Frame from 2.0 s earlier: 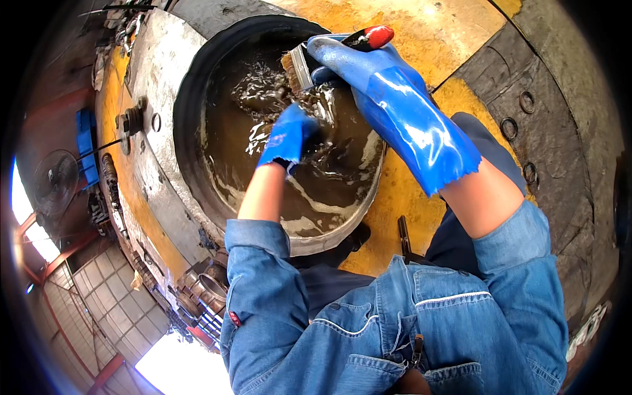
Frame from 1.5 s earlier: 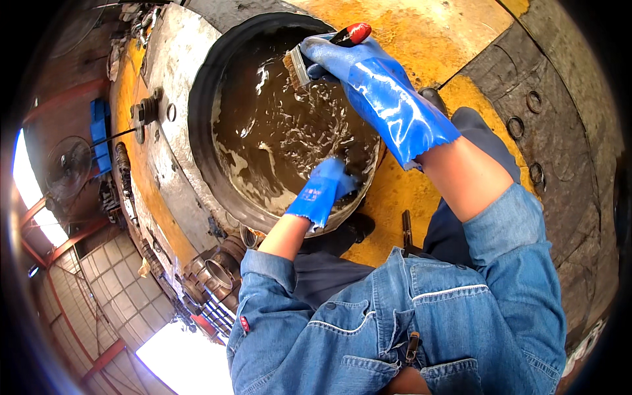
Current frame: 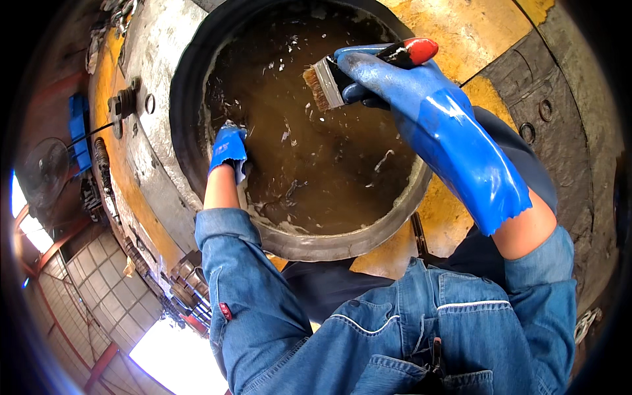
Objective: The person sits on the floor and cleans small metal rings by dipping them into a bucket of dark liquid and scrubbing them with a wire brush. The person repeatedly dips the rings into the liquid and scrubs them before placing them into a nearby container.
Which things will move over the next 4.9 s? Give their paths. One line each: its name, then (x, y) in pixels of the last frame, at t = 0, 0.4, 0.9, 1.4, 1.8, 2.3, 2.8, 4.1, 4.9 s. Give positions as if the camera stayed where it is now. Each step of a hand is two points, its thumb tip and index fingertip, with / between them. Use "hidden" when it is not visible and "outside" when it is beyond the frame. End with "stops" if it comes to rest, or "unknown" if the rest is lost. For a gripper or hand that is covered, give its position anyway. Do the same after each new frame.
brush with red-tipped black handle: (365, 67) (363, 62) (353, 55) (359, 52) (365, 52) (377, 43) (377, 44) (314, 152) (307, 160)
small dark metal ring: hidden hidden hidden hidden hidden hidden hidden (310, 189) (309, 159)
left hand: (247, 123)/(250, 124) (268, 172)/(268, 174) (331, 205)/(324, 200) (294, 133)/(277, 126) (282, 96)/(288, 97) (334, 146)/(330, 148) (345, 170)/(335, 162) (299, 197)/(302, 184) (312, 160)/(312, 150)
right hand: (352, 49)/(348, 50) (329, 48)/(333, 56) (333, 52)/(340, 66) (330, 56)/(342, 68) (350, 48)/(358, 60) (360, 40)/(367, 52) (371, 38)/(372, 50) (304, 166)/(308, 158) (297, 160)/(296, 155)

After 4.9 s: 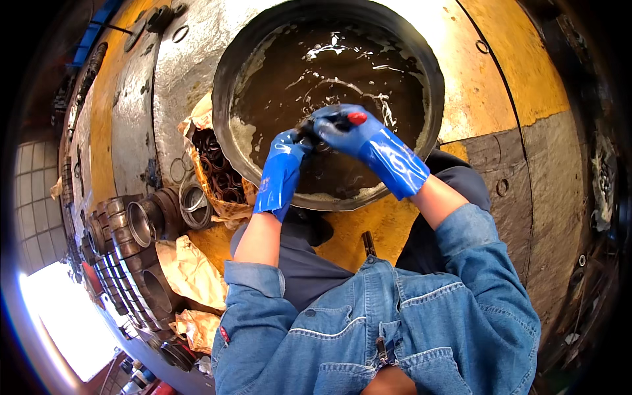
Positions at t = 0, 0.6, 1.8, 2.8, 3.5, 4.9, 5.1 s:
brush with red-tipped black handle: (331, 123) (352, 111) (352, 107) (348, 132) (329, 140) (343, 121) (333, 128)
small dark metal ring: (314, 136) (323, 129) (323, 135) (324, 127) (317, 120) (318, 128) (319, 128)
left hand: (317, 137)/(319, 130) (313, 131)/(317, 123) (320, 128)/(319, 125) (307, 112)/(321, 125) (311, 125)/(321, 123) (303, 119)/(313, 121) (304, 124)/(318, 127)
right hand: (326, 118)/(322, 117) (346, 102)/(339, 110) (351, 99)/(346, 102) (348, 136)/(347, 128) (328, 140)/(320, 131) (334, 113)/(334, 122) (325, 135)/(332, 138)

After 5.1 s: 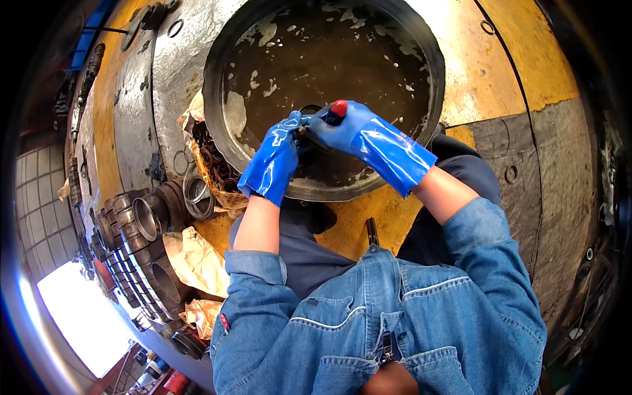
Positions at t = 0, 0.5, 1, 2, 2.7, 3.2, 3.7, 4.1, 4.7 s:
brush with red-tipped black handle: (323, 118) (339, 110) (342, 96) (352, 94) (375, 80) (393, 54) (432, 40) (433, 41) (394, 53)
small dark metal ring: (311, 118) (304, 118) (306, 119) (303, 100) hidden hidden hidden hidden hidden
left hand: (295, 115)/(310, 116) (287, 111)/(304, 115) (288, 115)/(302, 114) (297, 116)/(299, 109) (249, 110)/(240, 105) (318, 102)/(302, 90) (368, 110)/(370, 102) (378, 138)/(375, 130) (344, 176)/(338, 168)
right hand: (314, 126)/(323, 128) (326, 114)/(329, 114) (336, 98)/(337, 94) (341, 89)/(342, 96) (366, 78)/(374, 73) (392, 45)/(388, 40) (449, 72)/(439, 68) (435, 52)/(426, 51) (391, 45)/(389, 53)

